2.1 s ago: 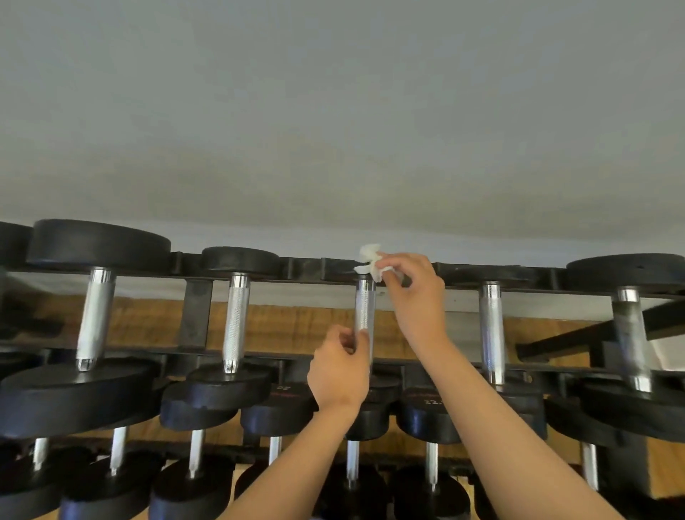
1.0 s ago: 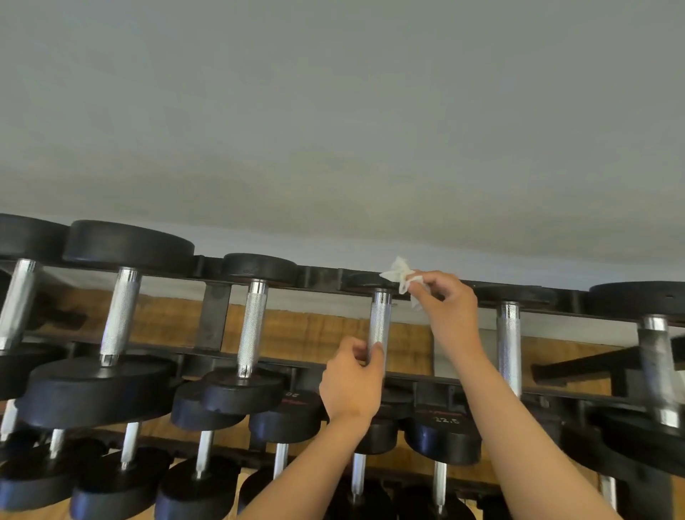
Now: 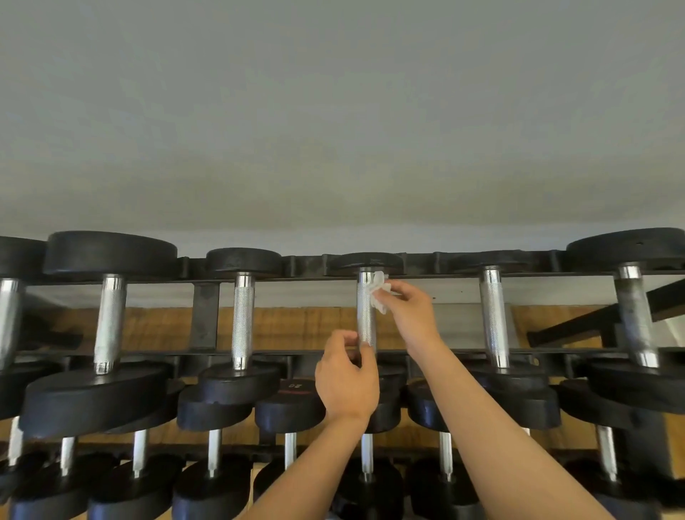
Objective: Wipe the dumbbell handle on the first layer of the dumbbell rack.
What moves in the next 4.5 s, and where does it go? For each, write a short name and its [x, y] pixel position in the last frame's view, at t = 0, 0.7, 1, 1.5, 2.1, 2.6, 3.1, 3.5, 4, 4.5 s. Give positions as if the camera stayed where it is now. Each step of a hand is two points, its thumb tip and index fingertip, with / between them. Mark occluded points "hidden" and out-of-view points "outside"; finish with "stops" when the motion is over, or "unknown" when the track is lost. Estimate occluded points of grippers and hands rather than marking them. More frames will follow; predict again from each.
crumpled white wipe: [379, 291] [377, 284] [379, 285] [377, 282] [379, 283] [380, 302] [379, 287] [372, 291] [376, 294] [375, 305]
right hand: [376, 290]/[375, 281] [379, 286]/[374, 288] [378, 289]/[376, 286] [381, 282]/[378, 282] [380, 282]/[378, 286] [381, 303]/[374, 308] [381, 288]/[370, 295] [375, 297]/[366, 290] [379, 295]/[369, 301] [378, 306]/[369, 318]

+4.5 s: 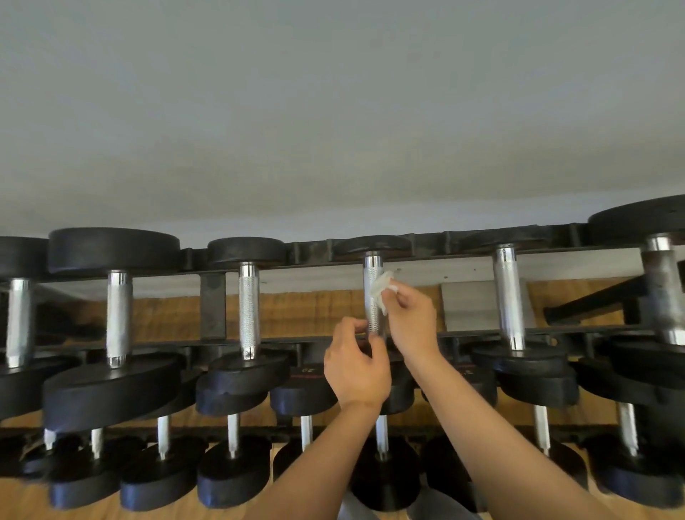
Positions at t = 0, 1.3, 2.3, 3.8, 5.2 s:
crumpled white wipe: [382, 287] [401, 293] [383, 297] [382, 293] [380, 313]
right hand: [386, 288]/[377, 301] [405, 289]/[400, 284] [386, 294]/[382, 274] [386, 288]/[379, 269] [386, 303]/[375, 315]

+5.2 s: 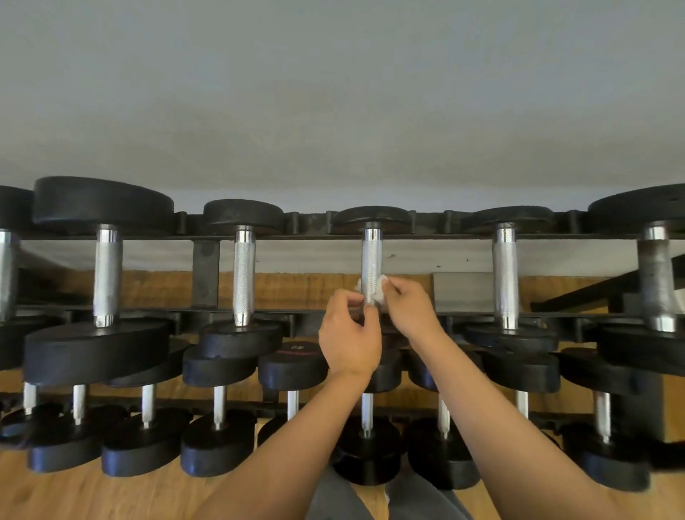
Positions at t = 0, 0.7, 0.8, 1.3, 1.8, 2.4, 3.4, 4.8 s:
crumpled white wipe: [377, 288] [381, 311] [379, 301] [382, 310] [377, 314] [373, 300] [376, 251] [366, 309]
left hand: [366, 303]/[367, 303] [361, 312]/[356, 296] [361, 312]/[357, 295] [361, 310]/[352, 291] [346, 318]/[353, 316] [341, 319]/[348, 307] [353, 322]/[358, 316] [364, 317]/[359, 300]
right hand: [383, 279]/[371, 291] [381, 294]/[369, 306] [380, 289]/[368, 295] [377, 316]/[383, 309] [373, 317]/[384, 316] [368, 300]/[381, 298] [367, 248]/[377, 254] [360, 314]/[374, 312]

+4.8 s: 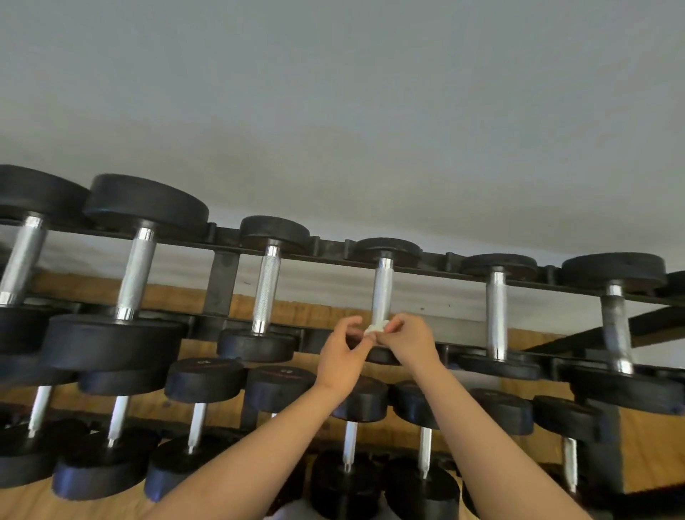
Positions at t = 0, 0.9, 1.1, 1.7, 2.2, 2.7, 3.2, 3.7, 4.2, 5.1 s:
crumpled white wipe: [376, 329] [369, 332] [376, 333] [375, 339] [363, 335] [363, 335] [366, 333] [366, 333] [360, 334] [374, 334]
left hand: [373, 336]/[369, 321] [363, 326]/[370, 320] [375, 331]/[366, 323] [376, 338]/[368, 330] [361, 341]/[371, 326] [362, 339]/[377, 331] [365, 339]/[384, 330] [362, 340]/[384, 329] [361, 341]/[370, 326] [371, 334]/[373, 333]
right hand: [369, 333]/[383, 333] [373, 335]/[373, 333] [401, 326]/[392, 321] [407, 324]/[393, 326] [403, 325]/[391, 329] stops

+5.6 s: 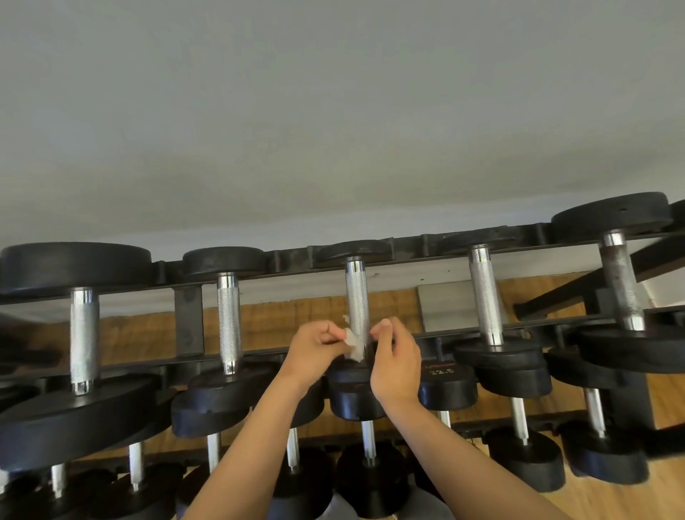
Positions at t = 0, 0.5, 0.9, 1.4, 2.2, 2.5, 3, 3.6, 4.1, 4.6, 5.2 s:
crumpled white wipe: [353, 342] [354, 326] [353, 322] [351, 312] [350, 285] [345, 272] [345, 270] [347, 297] [351, 331] [351, 335] [462, 351]
left hand: [348, 345]/[349, 341] [345, 327]/[348, 320] [345, 329]/[348, 320] [344, 310]/[348, 302] [346, 289]/[347, 283] [348, 272]/[347, 274] [344, 275]/[352, 278] [344, 295]/[348, 302] [350, 324]/[348, 334] [354, 336]/[353, 342] [464, 374]/[474, 381]
right hand: [386, 320]/[372, 338] [381, 327]/[372, 339] [382, 330]/[373, 341] [382, 328]/[371, 340] [382, 330]/[372, 342] [383, 332]/[373, 343] [381, 329]/[371, 340] [383, 328]/[372, 341] [391, 328]/[377, 338] [427, 346]/[419, 346] [529, 338]/[519, 338]

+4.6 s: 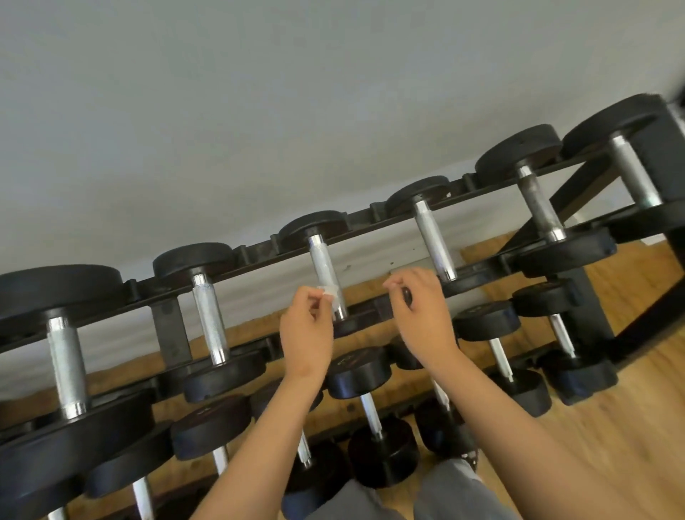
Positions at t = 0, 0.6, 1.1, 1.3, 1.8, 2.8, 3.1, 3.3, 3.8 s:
crumpled white wipe: [325, 294] [426, 290] [464, 272] [483, 259] [480, 269] [490, 275] [481, 271] [472, 234] [424, 179]
left hand: [328, 294]/[328, 299] [433, 309]/[441, 311] [470, 291]/[465, 280] [496, 300]/[502, 277] [487, 279]/[488, 272] [429, 276]/[432, 279] [431, 257]/[437, 264] [427, 251]/[433, 252] [436, 250]/[436, 248]
right hand: [392, 285]/[386, 288] [479, 264]/[470, 266] [483, 261]/[466, 267] [490, 260]/[480, 262] [482, 283]/[477, 275] [496, 270]/[488, 263] [480, 271]/[474, 265] [476, 231]/[469, 220] [428, 179]/[417, 172]

